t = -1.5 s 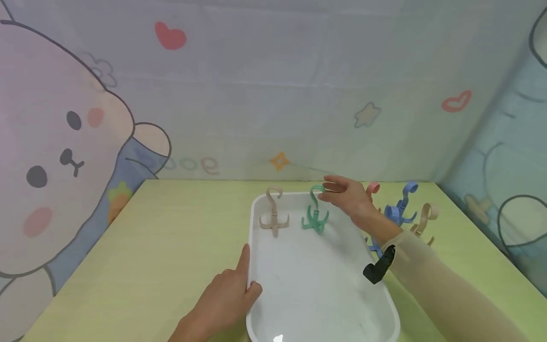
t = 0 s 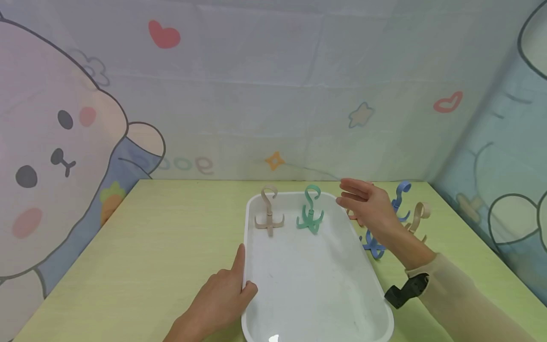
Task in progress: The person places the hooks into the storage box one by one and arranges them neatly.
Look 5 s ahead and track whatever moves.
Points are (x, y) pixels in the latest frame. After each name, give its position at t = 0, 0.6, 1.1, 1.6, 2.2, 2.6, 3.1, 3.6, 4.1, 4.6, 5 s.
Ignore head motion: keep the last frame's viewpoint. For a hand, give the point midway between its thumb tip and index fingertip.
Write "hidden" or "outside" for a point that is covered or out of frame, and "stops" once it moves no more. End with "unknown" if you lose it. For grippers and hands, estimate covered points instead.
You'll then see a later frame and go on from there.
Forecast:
right hand: (334, 188) (345, 189) (354, 194) (363, 199) (374, 199) (377, 198) (382, 198) (384, 197) (380, 200) (377, 204) (374, 206)

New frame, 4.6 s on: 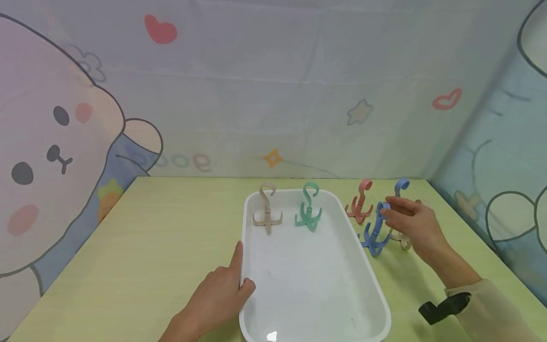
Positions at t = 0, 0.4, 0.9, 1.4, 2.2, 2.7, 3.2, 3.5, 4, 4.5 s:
blue plastic four-prong hook: (376, 233) (376, 233) (376, 233) (377, 234) (380, 229) (382, 220) (378, 213) (371, 212) (357, 213) (346, 215)
right hand: (375, 202) (372, 204) (371, 206) (370, 206) (373, 201) (376, 193) (372, 188) (366, 186) (352, 188) (342, 189)

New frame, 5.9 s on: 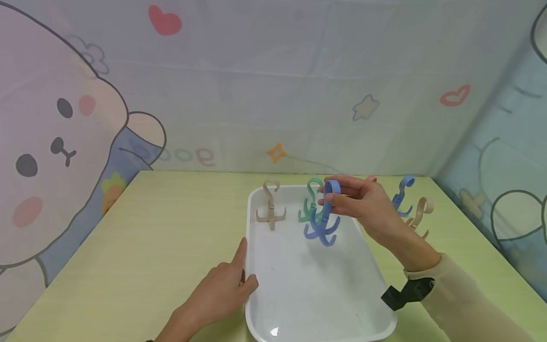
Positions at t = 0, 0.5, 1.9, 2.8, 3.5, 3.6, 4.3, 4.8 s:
blue plastic four-prong hook: (324, 219) (317, 222) (297, 230) (286, 234) (278, 235) (278, 235) (273, 237) (270, 238)
right hand: (321, 189) (314, 191) (291, 201) (279, 207) (271, 209) (270, 210) (265, 211) (263, 211)

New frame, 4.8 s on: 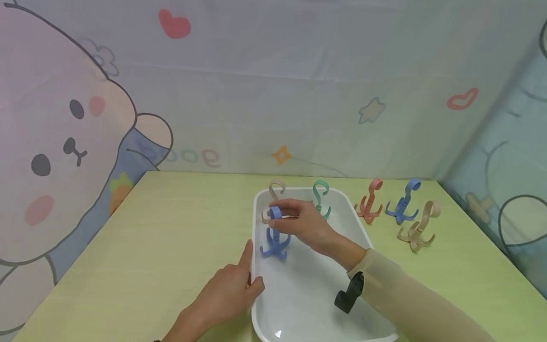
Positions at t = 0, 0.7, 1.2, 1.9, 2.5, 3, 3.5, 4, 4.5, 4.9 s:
right hand: (269, 212) (267, 214) (272, 216) (308, 206) (345, 198) (369, 202) (384, 209) (402, 216) (415, 219) (425, 220)

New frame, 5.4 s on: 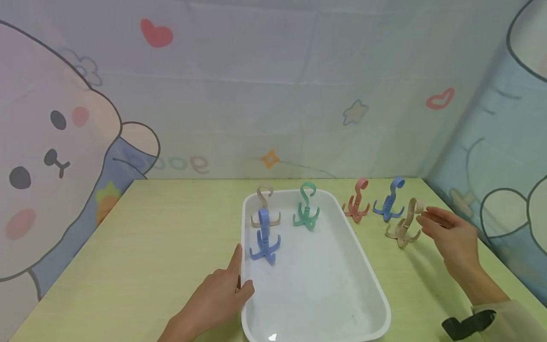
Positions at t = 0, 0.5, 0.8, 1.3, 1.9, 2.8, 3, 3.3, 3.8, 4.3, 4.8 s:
beige plastic four-prong hook: (406, 226) (406, 226) (406, 226) (405, 226) (404, 227) (400, 227) (399, 227) (398, 227) (395, 226) (392, 223) (388, 220)
right hand: (409, 209) (404, 204) (401, 201) (399, 199) (397, 199) (397, 200) (397, 200) (397, 200) (395, 198) (393, 195) (389, 192)

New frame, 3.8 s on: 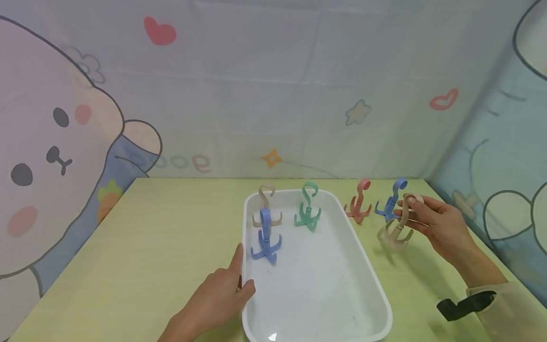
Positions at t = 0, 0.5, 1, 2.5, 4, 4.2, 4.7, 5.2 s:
beige plastic four-prong hook: (399, 227) (397, 224) (393, 222) (364, 223) (341, 227) (338, 227) (332, 228) (324, 228)
right hand: (398, 199) (396, 196) (391, 193) (362, 193) (336, 196) (333, 197) (326, 199) (320, 198)

